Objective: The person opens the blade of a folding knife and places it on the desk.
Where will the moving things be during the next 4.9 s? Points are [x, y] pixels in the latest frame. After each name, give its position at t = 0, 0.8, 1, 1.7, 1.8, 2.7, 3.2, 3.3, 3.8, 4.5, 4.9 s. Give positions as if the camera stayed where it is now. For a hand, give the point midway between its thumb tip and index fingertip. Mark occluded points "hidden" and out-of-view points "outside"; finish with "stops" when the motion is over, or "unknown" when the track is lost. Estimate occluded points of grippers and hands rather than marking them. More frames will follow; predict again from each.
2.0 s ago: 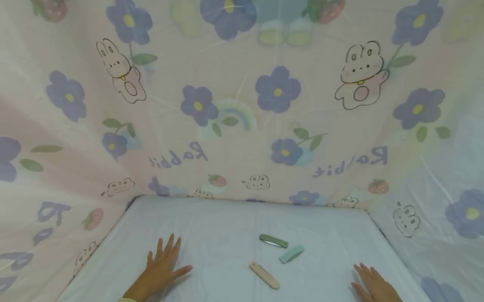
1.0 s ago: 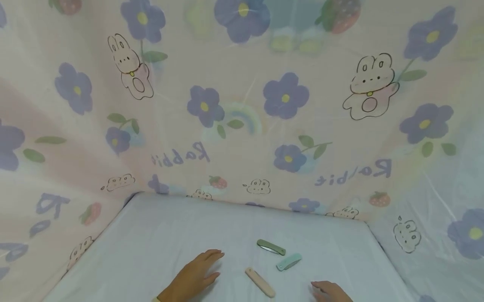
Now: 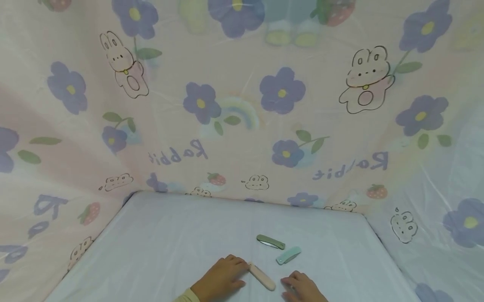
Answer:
pink folding knife: [262, 278] [266, 280] [267, 281] [266, 278] [267, 278] [271, 268] [268, 271] [268, 271] [266, 274] [268, 276] [268, 278]
left hand: [250, 278] [265, 284] [265, 284] [264, 280] [264, 279] [273, 274] [271, 269] [270, 269] [269, 272] stops
right hand: [283, 291] [273, 289] [273, 290] [274, 285] [274, 284] [280, 266] [277, 266] [276, 267] [273, 269] [274, 271] [273, 279]

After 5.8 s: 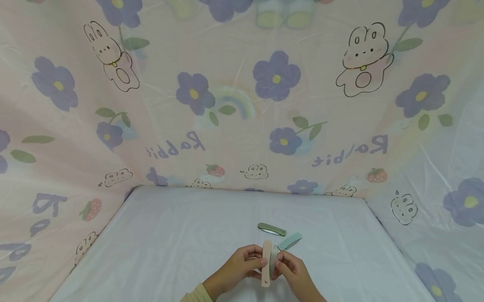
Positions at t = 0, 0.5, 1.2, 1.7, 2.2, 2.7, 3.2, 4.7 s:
pink folding knife: [267, 263] [268, 270] [267, 270] [266, 268] [263, 265] [260, 260] [259, 257] [254, 248]
left hand: [270, 261] [273, 265] [271, 265] [269, 262] [266, 257] [262, 251] [259, 248] [247, 239]
right hand: [277, 265] [276, 263] [276, 264] [278, 263] [279, 260] [282, 257] [284, 255] [285, 254]

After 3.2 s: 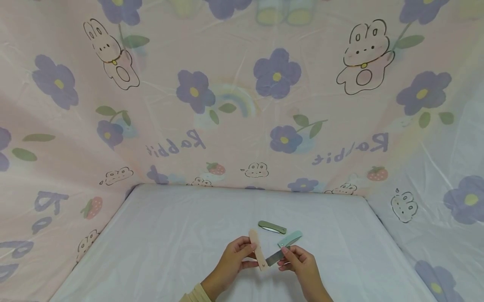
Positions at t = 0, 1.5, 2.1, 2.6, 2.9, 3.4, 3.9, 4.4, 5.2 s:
pink folding knife: [259, 255] [255, 246] [254, 244] [254, 243] [253, 243] [253, 243] [253, 239] [245, 227] [233, 212]
left hand: [259, 245] [247, 237] [245, 237] [243, 237] [241, 238] [240, 237] [239, 235] [231, 225] [220, 212]
right hand: [284, 253] [285, 251] [283, 251] [282, 254] [279, 256] [278, 256] [279, 248] [272, 233] [256, 215]

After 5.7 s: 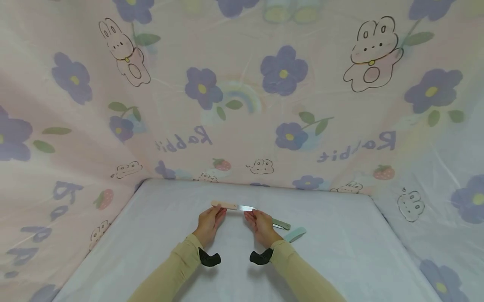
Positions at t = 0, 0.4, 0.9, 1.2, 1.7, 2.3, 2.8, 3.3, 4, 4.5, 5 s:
left hand: [221, 207] [221, 209] [221, 209] [221, 209] [222, 209] [222, 210] [224, 210] [230, 210] [257, 211] [262, 213] [266, 215]
right hand: [254, 211] [252, 213] [252, 213] [253, 213] [252, 213] [252, 213] [250, 212] [257, 209] [286, 207] [298, 214] [291, 221]

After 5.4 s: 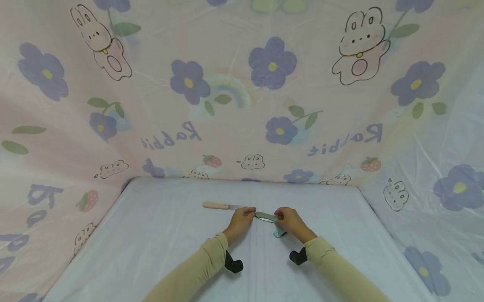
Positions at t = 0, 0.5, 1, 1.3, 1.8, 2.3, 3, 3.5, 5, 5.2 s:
olive green folding knife: [267, 216] [267, 217] [266, 217] [264, 215] [259, 216] [256, 227] [250, 237] [249, 242] [240, 244] [238, 241]
left hand: [257, 213] [256, 214] [255, 213] [254, 210] [253, 209] [255, 212] [254, 226] [254, 230] [239, 229] [235, 227]
right hand: [278, 221] [276, 221] [273, 221] [270, 220] [264, 222] [258, 225] [256, 237] [256, 242] [257, 238] [259, 236]

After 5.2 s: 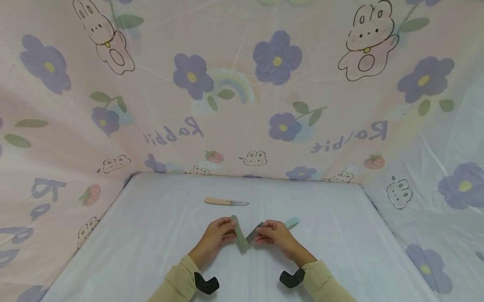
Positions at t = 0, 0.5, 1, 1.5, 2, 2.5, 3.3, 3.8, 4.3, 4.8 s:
olive green folding knife: [240, 237] [238, 230] [235, 223] [233, 218] [231, 216] [229, 213] [226, 209] stops
left hand: [237, 223] [227, 219] [220, 216] [216, 214] [212, 212] stops
right hand: [261, 233] [262, 229] [259, 225] [256, 222] [252, 221] [253, 216] [247, 213] stops

